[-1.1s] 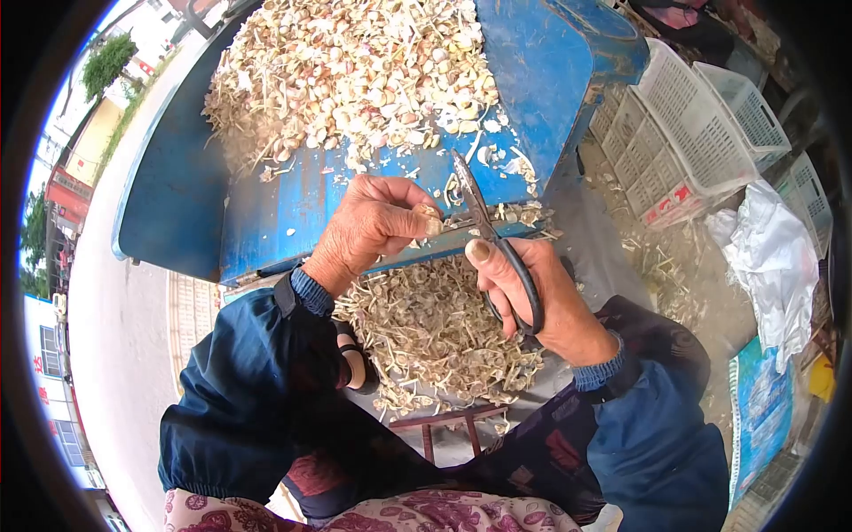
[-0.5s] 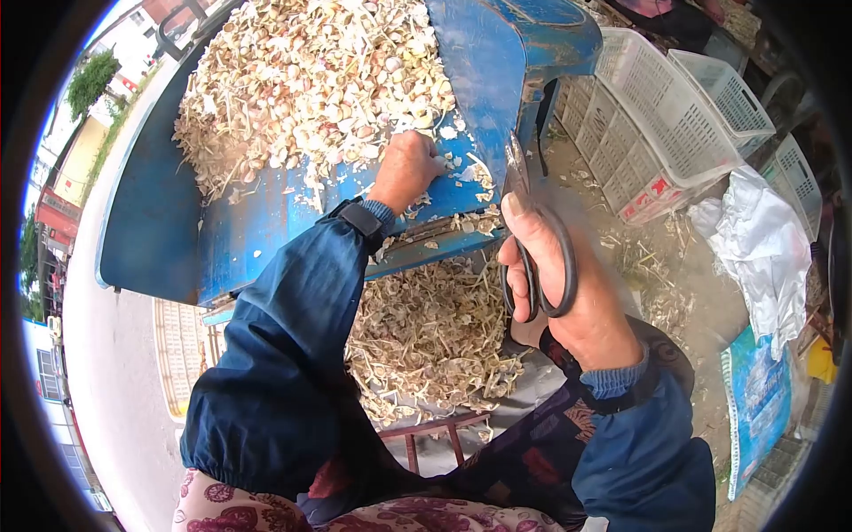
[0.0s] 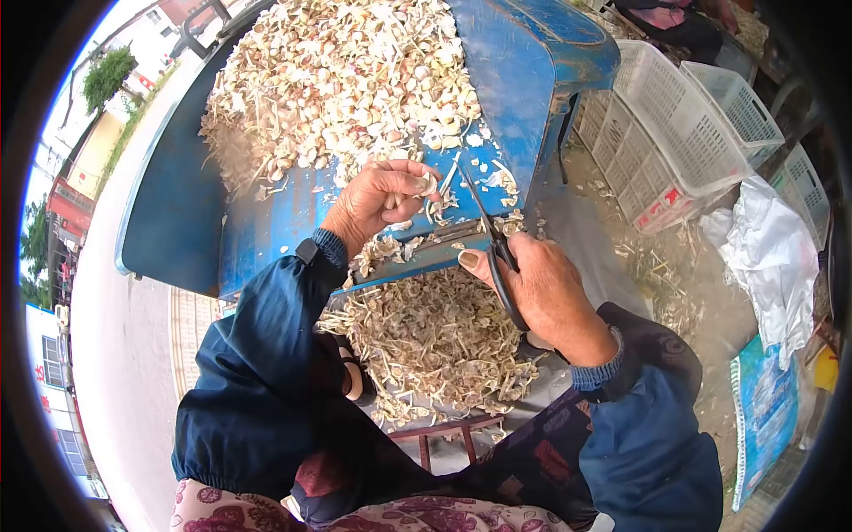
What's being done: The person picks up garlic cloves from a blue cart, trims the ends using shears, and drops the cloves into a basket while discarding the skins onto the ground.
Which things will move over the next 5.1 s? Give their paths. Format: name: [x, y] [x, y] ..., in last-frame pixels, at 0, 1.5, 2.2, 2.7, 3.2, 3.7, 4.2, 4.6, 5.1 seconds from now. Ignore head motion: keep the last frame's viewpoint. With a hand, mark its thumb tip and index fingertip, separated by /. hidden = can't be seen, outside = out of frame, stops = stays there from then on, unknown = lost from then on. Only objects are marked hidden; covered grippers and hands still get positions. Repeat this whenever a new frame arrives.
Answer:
black metal shears: [497, 241] [445, 246] [441, 249] [435, 258] [433, 257] [425, 265] [449, 213] [452, 197] [509, 158]
garlic clove: [426, 186] [377, 215] [369, 221] [366, 234] [365, 235] [357, 245] [310, 242] hidden hidden
left hand: [419, 183]/[432, 177] [387, 224]/[397, 209] [380, 230]/[387, 219] [375, 244]/[377, 237] [364, 244]/[380, 230] [362, 244]/[371, 239] [309, 248]/[320, 237] [172, 343]/[156, 335] [378, 219]/[358, 180]
right hand: [467, 260]/[514, 271] [426, 298]/[476, 262] [427, 297]/[456, 254] [423, 309]/[470, 269] [426, 309]/[445, 247] [408, 316]/[459, 279] [421, 235]/[457, 254] [418, 203]/[462, 241] [483, 165]/[503, 217]

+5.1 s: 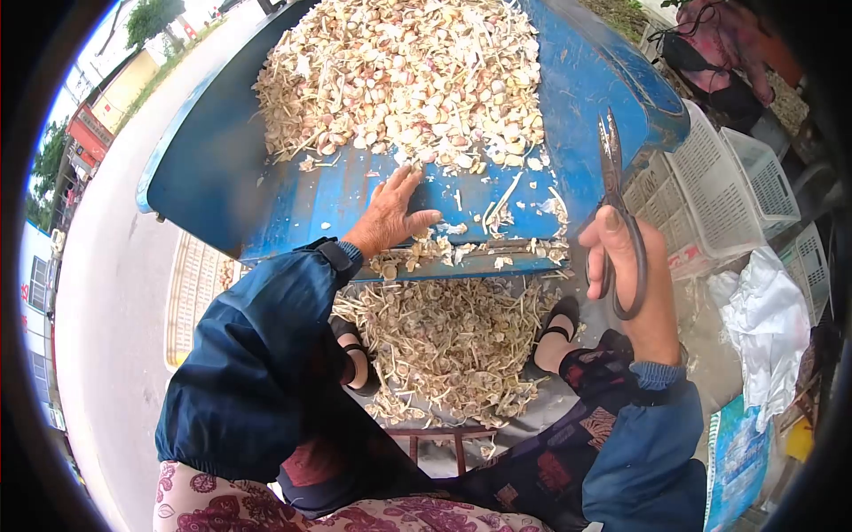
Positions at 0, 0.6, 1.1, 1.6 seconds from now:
black metal shears: [614, 202] [640, 223] [570, 256] [520, 270]
garlic clove: hidden hidden [460, 188] [470, 217]
left hand: [435, 218]/[419, 175] [461, 155]/[468, 157] [461, 195]/[453, 190] [475, 226]/[470, 221]
right hand: [603, 204]/[588, 248] [625, 236]/[629, 279] [546, 268]/[574, 287] [499, 298]/[542, 286]

